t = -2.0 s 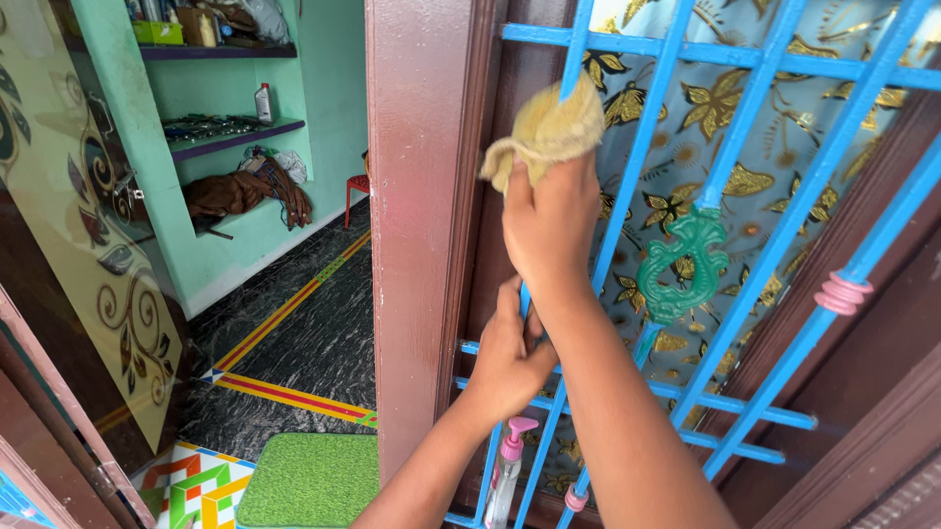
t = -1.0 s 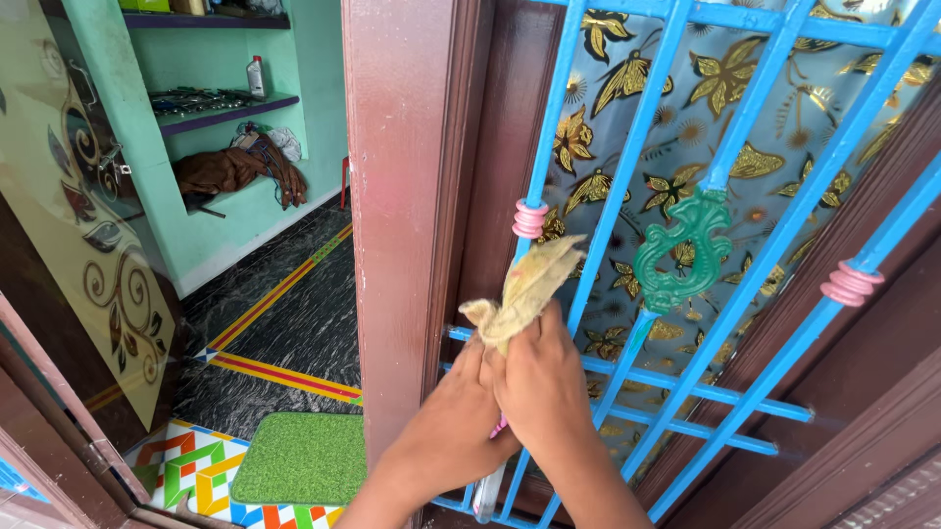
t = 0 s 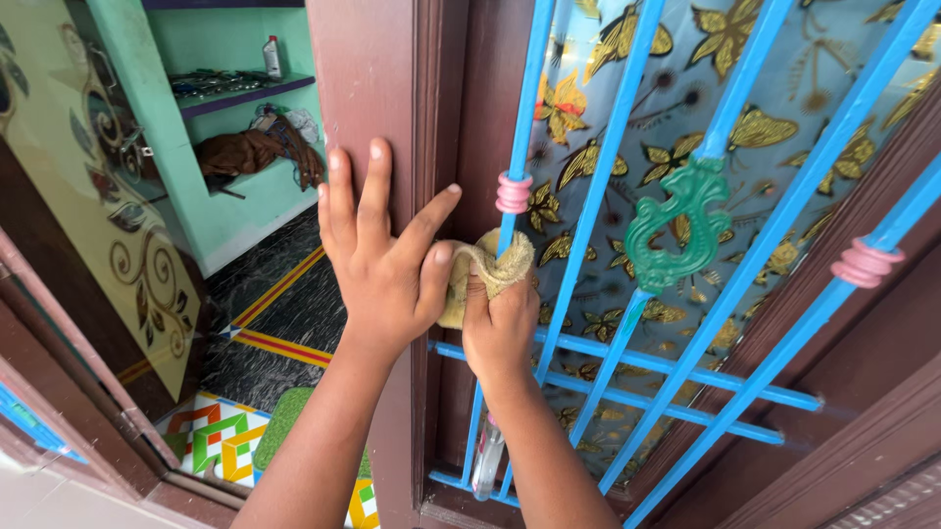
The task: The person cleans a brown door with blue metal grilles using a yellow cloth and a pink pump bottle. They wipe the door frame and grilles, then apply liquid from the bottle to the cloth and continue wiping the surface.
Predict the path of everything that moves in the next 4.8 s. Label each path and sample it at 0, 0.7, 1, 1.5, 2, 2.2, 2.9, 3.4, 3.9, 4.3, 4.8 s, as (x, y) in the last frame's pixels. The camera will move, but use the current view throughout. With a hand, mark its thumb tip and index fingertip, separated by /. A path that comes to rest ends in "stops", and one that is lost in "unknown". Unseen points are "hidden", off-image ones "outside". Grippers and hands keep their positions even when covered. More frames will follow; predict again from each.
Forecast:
yellow cloth: (485, 273) (613, 345) (560, 261) (587, 163) (618, 33) (606, 85) (554, 271) (728, 205) (692, 174) (658, 258) (663, 251)
right hand: (474, 262)/(484, 243) (588, 380)/(604, 346) (541, 269)/(563, 241) (558, 180)/(605, 135) (602, 53)/(670, 9) (558, 142)/(648, 67) (538, 318)/(552, 259) (651, 279)/(713, 203) (651, 194)/(661, 138) (617, 319)/(633, 255) (627, 288)/(630, 252)

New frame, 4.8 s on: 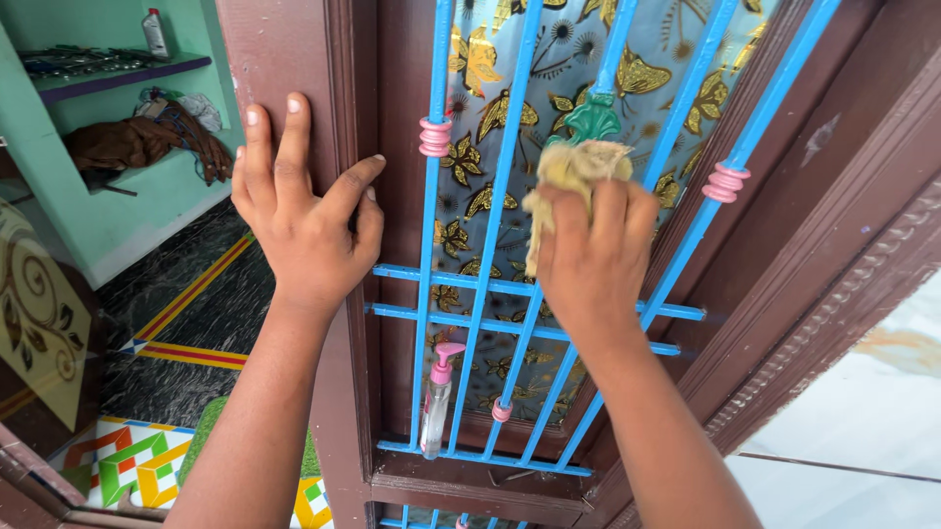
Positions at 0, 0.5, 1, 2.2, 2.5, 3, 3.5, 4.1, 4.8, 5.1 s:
yellow cloth: (576, 185) (549, 272) (551, 277) (587, 49) (596, 98) (687, 33) (682, 72) (650, 199) (605, 293) (848, 127)
left hand: (363, 188)/(375, 159) (360, 186)/(370, 163) (361, 186)/(370, 159) (358, 191)/(367, 162) (353, 188)/(360, 165) (360, 188)/(365, 162) (365, 192)/(375, 167) (365, 192)/(378, 166) (348, 191)/(361, 174) (342, 191)/(350, 185)
right hand: (551, 223)/(549, 188) (526, 293)/(527, 261) (540, 312)/(514, 258) (566, 79)/outside (581, 160)/(601, 51) outside (738, 16)/outside (672, 175)/(645, 163) (600, 316)/(641, 260) (793, 153)/(911, 80)

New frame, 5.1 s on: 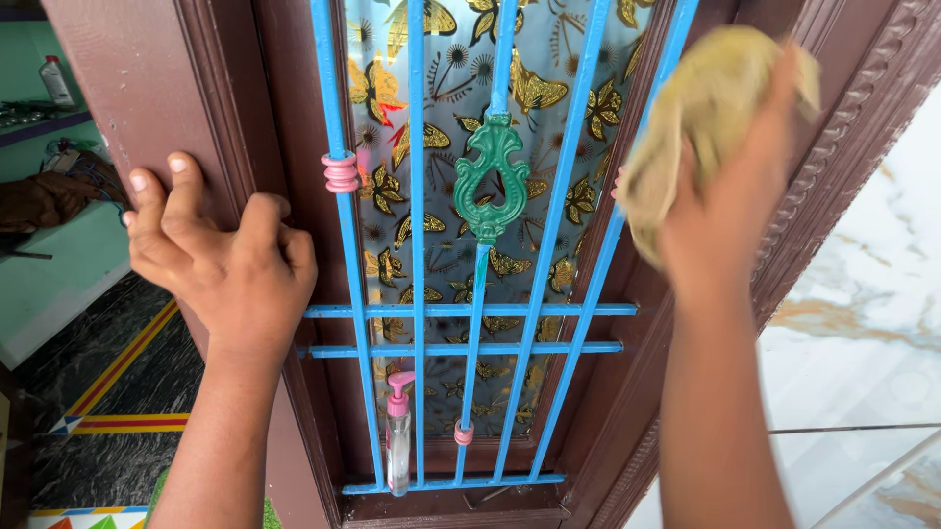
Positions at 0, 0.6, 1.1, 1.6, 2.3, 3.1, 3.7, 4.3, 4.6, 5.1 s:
yellow cloth: (706, 125) (626, 120) (630, 160) (636, 154) (624, 167) (601, 298) (597, 270) (601, 399) (581, 271) (558, 295)
right hand: (668, 151)/(745, 80) (642, 83)/(652, 69) (619, 182)/(677, 130) (606, 156)/(676, 144) (612, 191)/(666, 168) (590, 345)/(599, 304) (603, 313)/(623, 264) (620, 408)/(623, 355) (590, 329)/(581, 278) (559, 327)/(567, 297)

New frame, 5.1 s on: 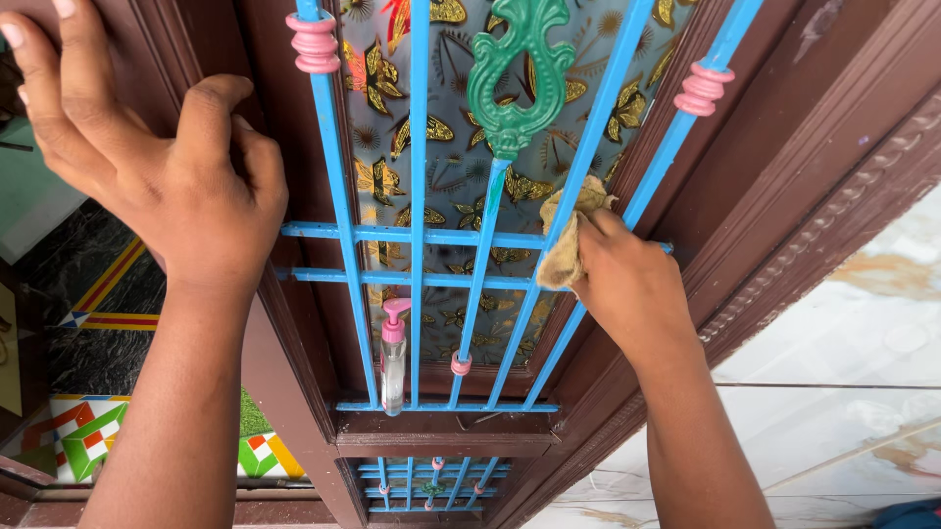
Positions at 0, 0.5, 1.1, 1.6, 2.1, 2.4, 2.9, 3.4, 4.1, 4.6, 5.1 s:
yellow cloth: (570, 232) (554, 327) (499, 236) (499, 226) (480, 287) (424, 250) (443, 237) (425, 322) (373, 247) (376, 349) (324, 236)
left hand: (210, 156)/(230, 126) (212, 158)/(232, 128) (227, 153)/(232, 122) (218, 156)/(227, 128) (223, 160)/(232, 115) (237, 154)/(236, 119) (236, 154)/(237, 124) (235, 149)/(237, 126) (237, 155)/(240, 137) (233, 159)/(235, 136) (247, 161)/(247, 142)
right hand: (569, 270)/(581, 235) (545, 362)/(549, 331) (490, 298)/(499, 209) (502, 287)/(495, 241) (464, 339)/(464, 288) (429, 288)/(437, 225) (439, 285)/(431, 232) (403, 365)/(411, 314) (384, 263)/(380, 241) (388, 382)/(365, 343) (314, 275)/(313, 256)

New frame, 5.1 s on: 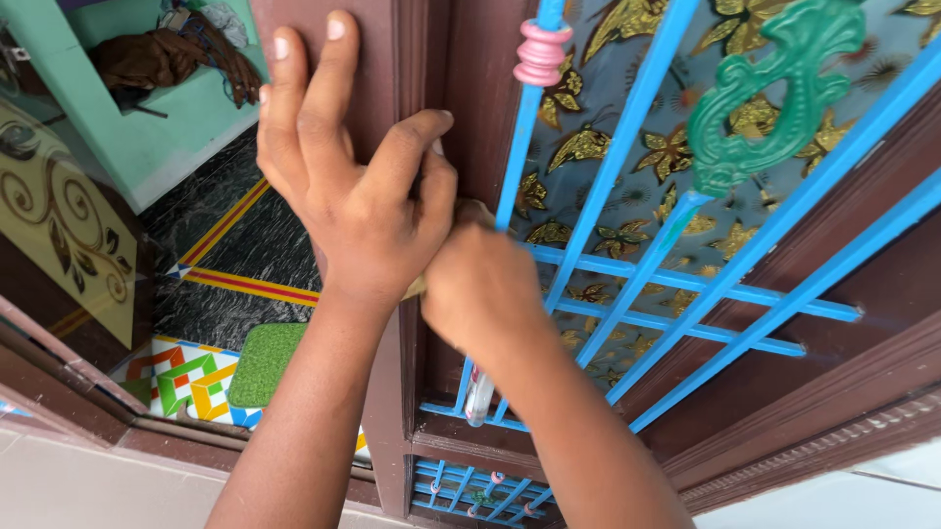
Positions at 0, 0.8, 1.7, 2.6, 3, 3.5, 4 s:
yellow cloth: (459, 235) (432, 308) (456, 377) (490, 313) (518, 406) (529, 320) (553, 314)
left hand: (427, 153)/(434, 133) (421, 151)/(427, 130) (424, 150)/(431, 125) (419, 143)/(428, 124) (421, 139)/(426, 118) (417, 144)/(426, 122) (408, 150)/(420, 128)
right hand: (442, 274)/(444, 253) (445, 335)/(443, 273) (471, 416)/(451, 369) (487, 322)/(497, 272) (506, 408)/(513, 373) (542, 342)/(557, 287) (555, 337)/(555, 284)

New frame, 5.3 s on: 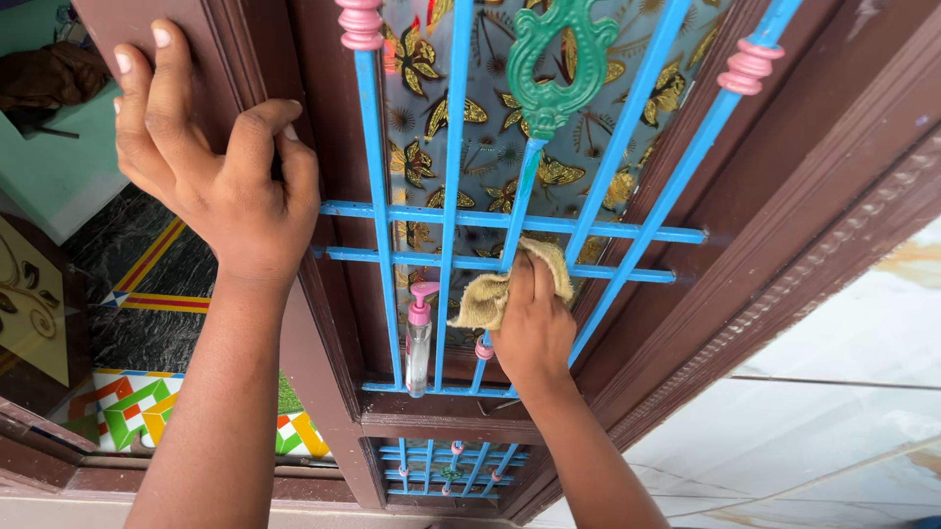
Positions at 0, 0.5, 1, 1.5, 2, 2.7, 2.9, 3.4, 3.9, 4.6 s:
yellow cloth: (512, 287) (546, 348) (566, 293) (567, 294) (667, 329) (608, 282) (623, 290) (601, 337) (610, 308) (542, 375)
left hand: (278, 146)/(288, 124) (282, 139)/(286, 127) (281, 152)/(290, 130) (271, 149)/(277, 131) (267, 152)/(277, 133) (251, 171)/(276, 147) (265, 172)/(279, 151) (398, 199)/(358, 148) (411, 224)/(356, 181) (401, 229)/(358, 179)
right hand: (505, 308)/(520, 258) (523, 377)/(543, 322) (562, 316)/(587, 258) (541, 305)/(576, 276) (623, 342)/(670, 306) (587, 291)/(627, 266) (591, 278)/(640, 260) (576, 342)/(609, 314) (579, 293)/(591, 295) (533, 379)/(561, 373)

